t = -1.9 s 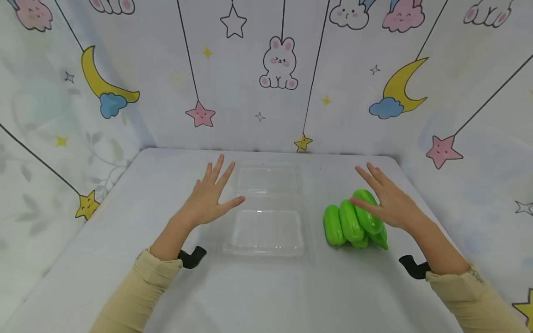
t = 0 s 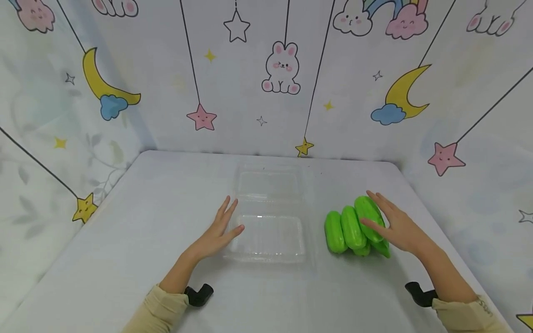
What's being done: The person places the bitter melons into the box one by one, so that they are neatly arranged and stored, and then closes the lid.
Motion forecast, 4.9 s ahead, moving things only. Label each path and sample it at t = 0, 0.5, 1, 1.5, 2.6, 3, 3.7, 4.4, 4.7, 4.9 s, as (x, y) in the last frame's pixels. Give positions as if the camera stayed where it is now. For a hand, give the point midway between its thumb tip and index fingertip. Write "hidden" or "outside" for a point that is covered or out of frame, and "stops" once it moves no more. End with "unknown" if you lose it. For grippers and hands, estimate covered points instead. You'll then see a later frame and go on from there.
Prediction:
clear plastic hinged box: (266, 216) (266, 216) (269, 215) (271, 212) (273, 210) stops
green bitter melon: (369, 219) (369, 219) (369, 218) (369, 218) (361, 211) (351, 207) (333, 205) (313, 210) (304, 211) (298, 212)
left hand: (241, 212) (242, 217) (244, 219) (246, 214) (248, 213) (248, 213) (252, 210) stops
right hand: (368, 207) (367, 211) (368, 211) (368, 210) (358, 204) (349, 200) (331, 199) (310, 202) (301, 203) (295, 204)

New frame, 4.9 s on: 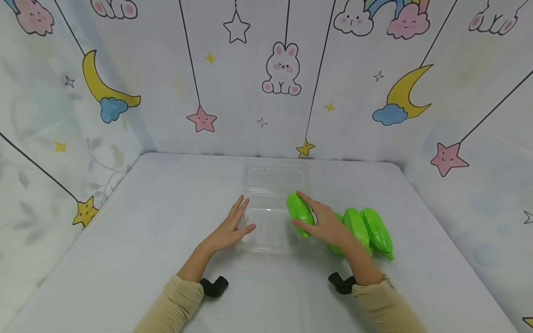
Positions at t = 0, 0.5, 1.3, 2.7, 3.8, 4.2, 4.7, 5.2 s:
green bitter melon: (300, 215) (289, 216) (276, 220) (259, 225) (252, 224) stops
right hand: (297, 206) (285, 208) (273, 213) (255, 220) (250, 217) (256, 215) (265, 210) (279, 205)

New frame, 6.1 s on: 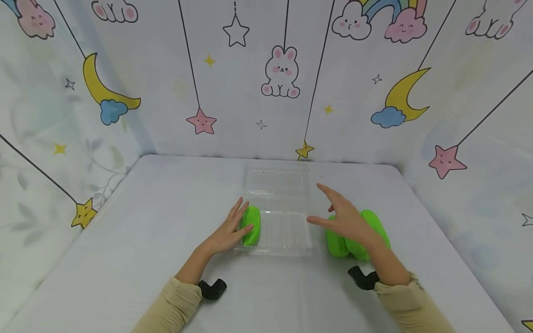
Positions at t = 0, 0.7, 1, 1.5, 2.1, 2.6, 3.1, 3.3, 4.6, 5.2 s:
right hand: (314, 202) (335, 200) (347, 200) (362, 205) (378, 211) (376, 220) (373, 226) (372, 228) (376, 226) (372, 221)

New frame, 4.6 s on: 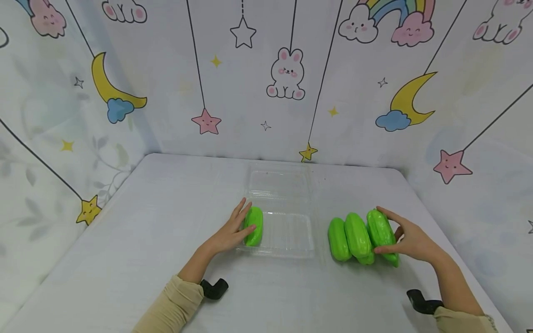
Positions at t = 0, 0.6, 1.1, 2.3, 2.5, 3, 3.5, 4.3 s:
green bitter melon: (381, 233) (378, 228) (374, 226) (353, 218) (349, 217) (328, 215) (313, 216) (296, 216)
right hand: (380, 229) (376, 224) (372, 221) (351, 214) (347, 212) (325, 210) (309, 209) (293, 210)

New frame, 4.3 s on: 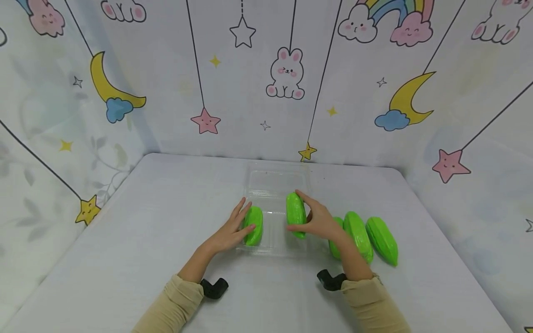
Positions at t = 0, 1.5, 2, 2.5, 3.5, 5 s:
green bitter melon: (296, 216) (272, 226) stops
right hand: (293, 209) (268, 222) (266, 224) (268, 224) (285, 217) (324, 215)

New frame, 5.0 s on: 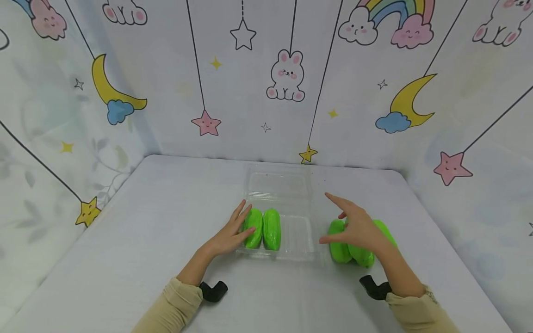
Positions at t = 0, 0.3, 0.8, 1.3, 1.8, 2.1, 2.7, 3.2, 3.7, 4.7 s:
green bitter melon: (358, 240) (358, 240) (358, 240) (358, 240) (358, 240) (358, 240) (358, 240) (357, 238) (357, 239) (348, 230)
right hand: (324, 218) (330, 219) (336, 221) (347, 221) (355, 225) (355, 227) (353, 233) (352, 235) (351, 235) (342, 227)

